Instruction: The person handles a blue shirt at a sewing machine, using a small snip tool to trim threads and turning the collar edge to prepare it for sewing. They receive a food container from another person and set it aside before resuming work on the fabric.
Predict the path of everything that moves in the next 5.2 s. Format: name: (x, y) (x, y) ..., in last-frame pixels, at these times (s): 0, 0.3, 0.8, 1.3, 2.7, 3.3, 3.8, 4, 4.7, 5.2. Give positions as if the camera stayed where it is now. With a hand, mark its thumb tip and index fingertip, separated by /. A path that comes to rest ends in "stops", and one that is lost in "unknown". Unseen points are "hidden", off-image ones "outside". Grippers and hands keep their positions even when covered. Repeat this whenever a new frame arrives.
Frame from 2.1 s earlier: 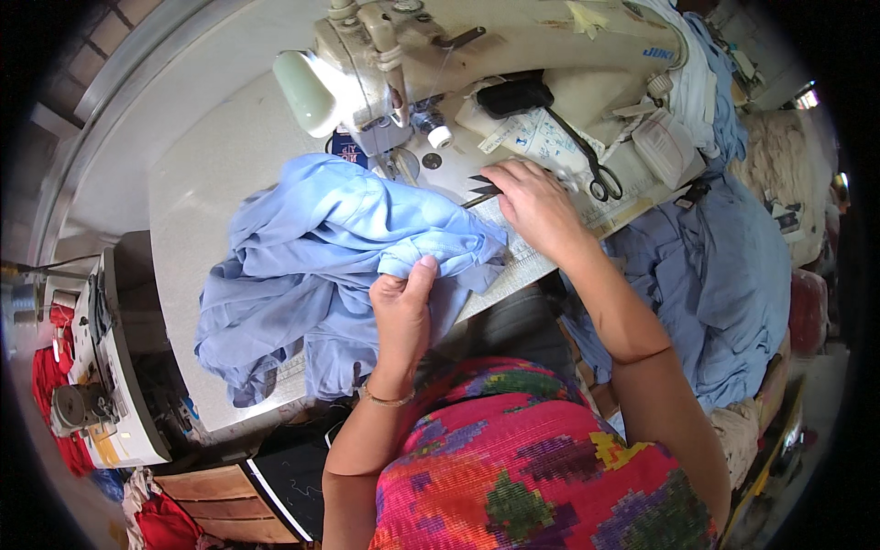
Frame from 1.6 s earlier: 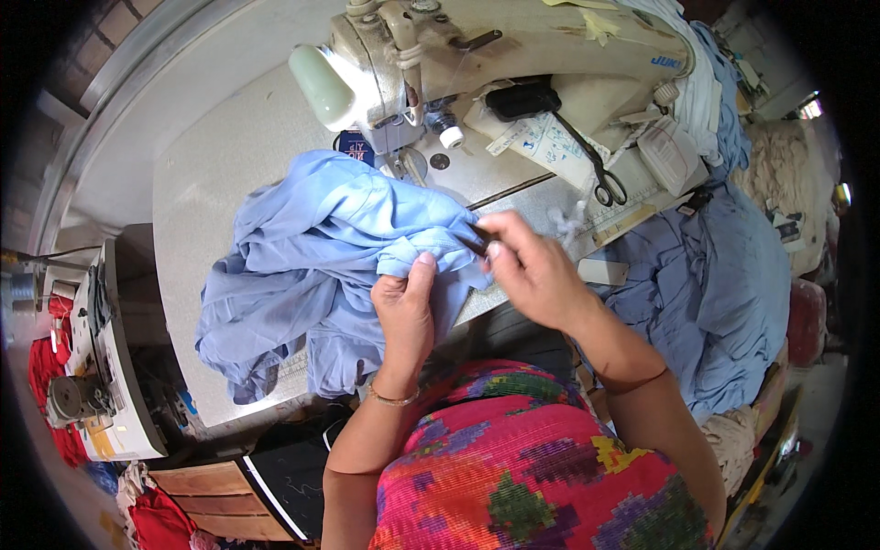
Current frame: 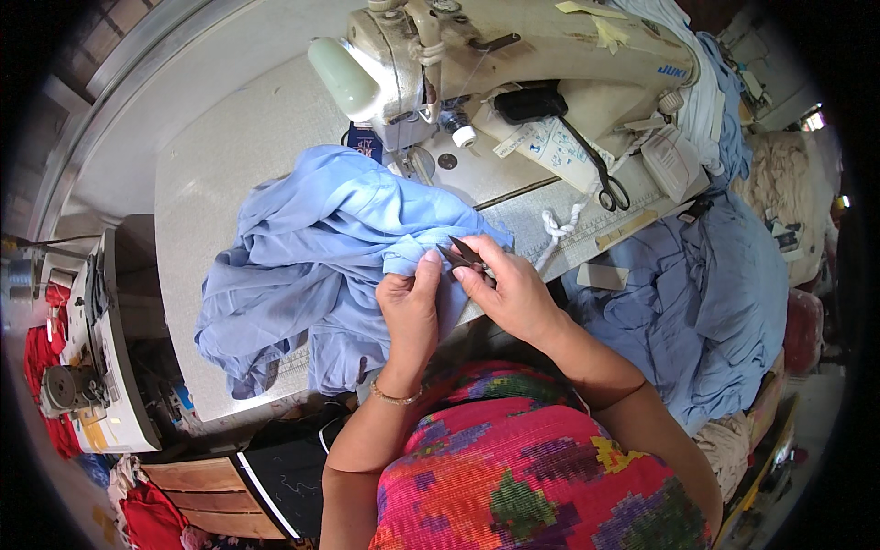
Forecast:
light blue shirt: (330, 254) (329, 255) (325, 255) (328, 254) (331, 256) (332, 256) (333, 257) (332, 260) (356, 263) (352, 261)
blue-handled thread snips: (474, 261) (475, 261) (484, 242) (474, 235) (487, 248) (497, 231) (497, 213) (499, 205) (520, 198) (520, 198)
left hand: (429, 255)/(438, 244) (431, 254)/(440, 249) (433, 254)/(440, 248) (435, 258)/(439, 246) (434, 262)/(442, 255) (435, 262)/(447, 253) (431, 259)/(443, 249) (430, 262)/(441, 255) (430, 260)/(437, 257) (433, 260)/(439, 267)
right hand: (462, 273)/(462, 244) (462, 270)/(464, 242) (466, 254)/(465, 233) (453, 243)/(455, 232) (465, 267)/(466, 254) (468, 248)/(473, 238) (470, 228)/(469, 228) (481, 216)/(486, 197) (562, 440)/(561, 433) (539, 471)/(536, 463)

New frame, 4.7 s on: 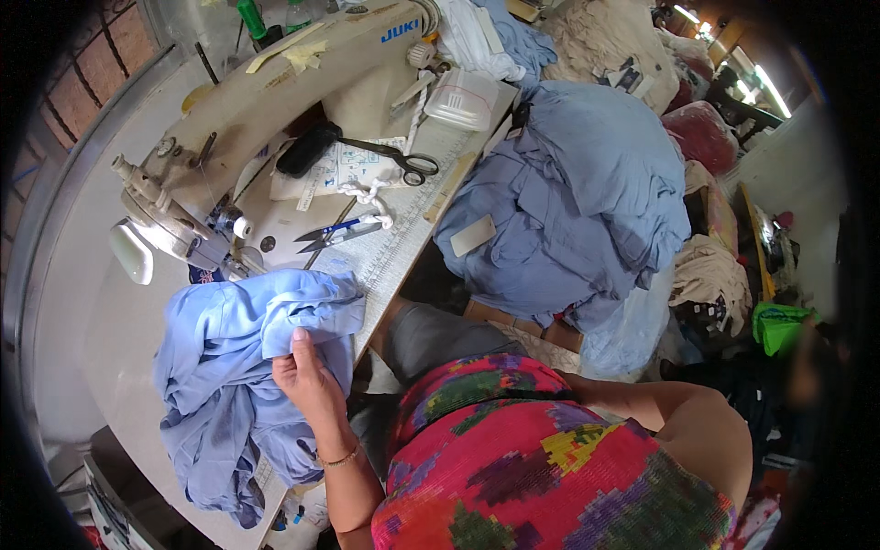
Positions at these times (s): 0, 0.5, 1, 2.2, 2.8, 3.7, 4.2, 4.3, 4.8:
folded pinkish banknotes: hidden hidden hidden hidden hidden (504, 261) (605, 154) (613, 157) (650, 135)
left hand: (295, 332)/(300, 326) (293, 331)/(302, 334) (306, 329)/(312, 321) (314, 321)/(324, 316) (311, 321)/(320, 316) (301, 320)/(304, 318) (298, 327)/(305, 325) stops
right hand: (550, 385)/(545, 381) (550, 424)/(544, 419) (552, 412)/(542, 410) (558, 393)/(556, 394) (559, 380)/(559, 382) (506, 275)/(488, 247) (598, 160)/(599, 142) (604, 159)/(607, 143) (653, 132)/(645, 128)

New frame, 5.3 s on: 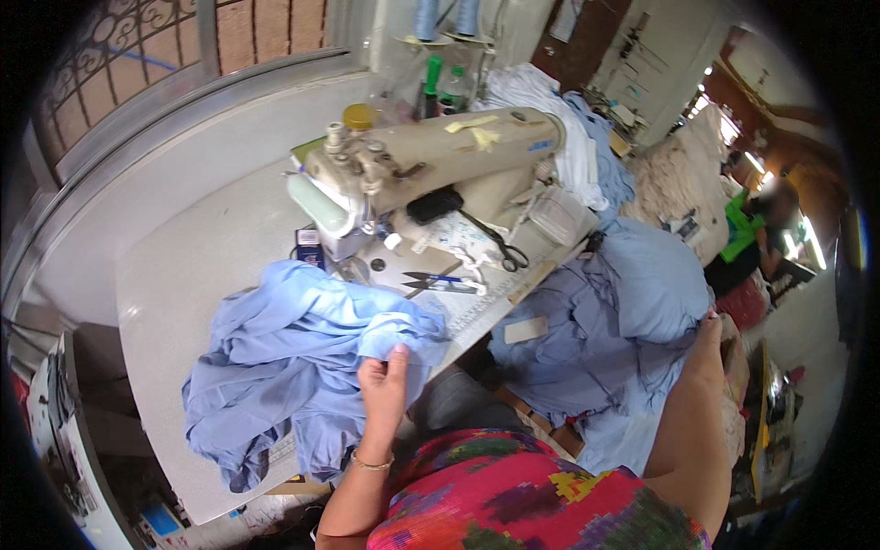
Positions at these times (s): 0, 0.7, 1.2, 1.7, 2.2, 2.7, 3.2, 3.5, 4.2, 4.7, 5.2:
folded pinkish banknotes: (712, 313) (722, 307) (716, 296) (708, 295) (717, 286) (711, 277) stops
left hand: (400, 348)/(406, 348) (404, 350)/(410, 353) (400, 351)/(407, 352) (400, 347)/(405, 348) (402, 356)/(408, 354) (402, 354)/(407, 357) (402, 355)/(407, 357) (399, 350)/(407, 354) (368, 358)/(376, 367) (390, 360)/(387, 360) (382, 362)/(382, 369)
right hand: (710, 311)/(709, 307) (716, 307)/(721, 304) (710, 296)/(715, 293) (708, 295)/(709, 295) (711, 285)/(715, 286) (708, 273)/(711, 272) (708, 276)/(706, 274) (707, 277)/(709, 275) (704, 279)/(708, 273) stops

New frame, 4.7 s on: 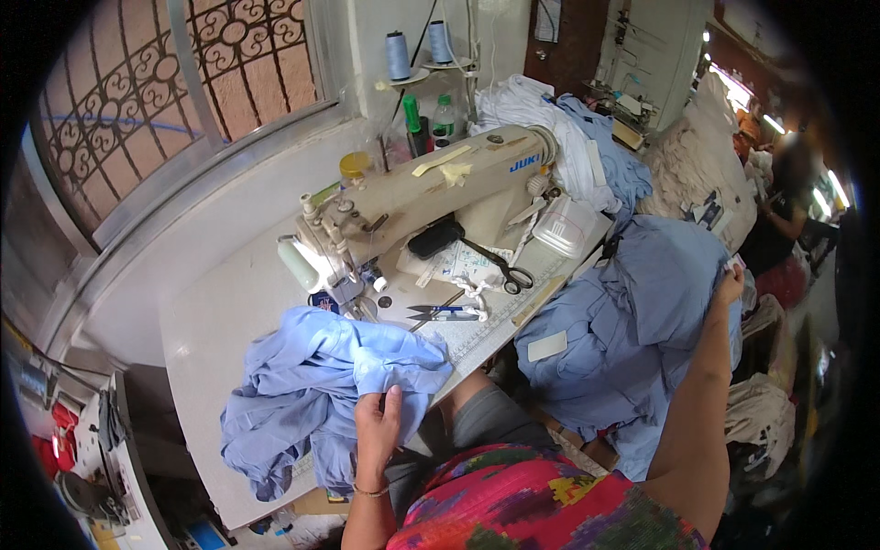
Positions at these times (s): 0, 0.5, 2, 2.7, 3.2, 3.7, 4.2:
folded pinkish banknotes: (734, 264) (733, 266) (762, 307) (763, 307) (758, 309) (759, 314) (760, 316)
left hand: (396, 389)/(395, 389) (389, 390)/(392, 397) (397, 395)/(394, 399) (371, 396)/(367, 394) (403, 402)/(379, 368) (395, 396)/(366, 367) (390, 399)/(365, 370)
right hand: (731, 269)/(734, 263) (730, 272)/(734, 265) (760, 308)/(766, 304) (758, 306)/(762, 308) (756, 310)/(759, 312) stops

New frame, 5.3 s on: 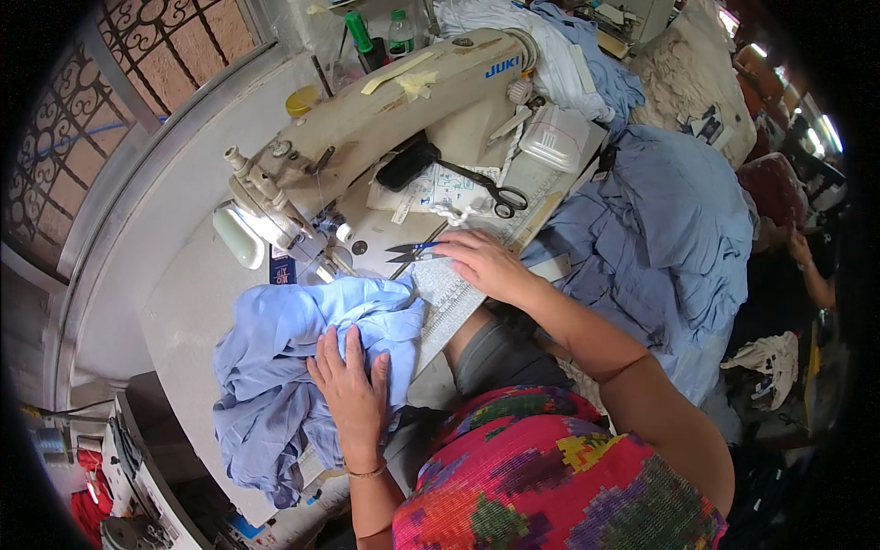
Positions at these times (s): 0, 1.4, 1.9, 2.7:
right hand: (455, 263)/(443, 251) (488, 202)/(480, 188) (462, 195)/(462, 175) (454, 184)/(442, 178)

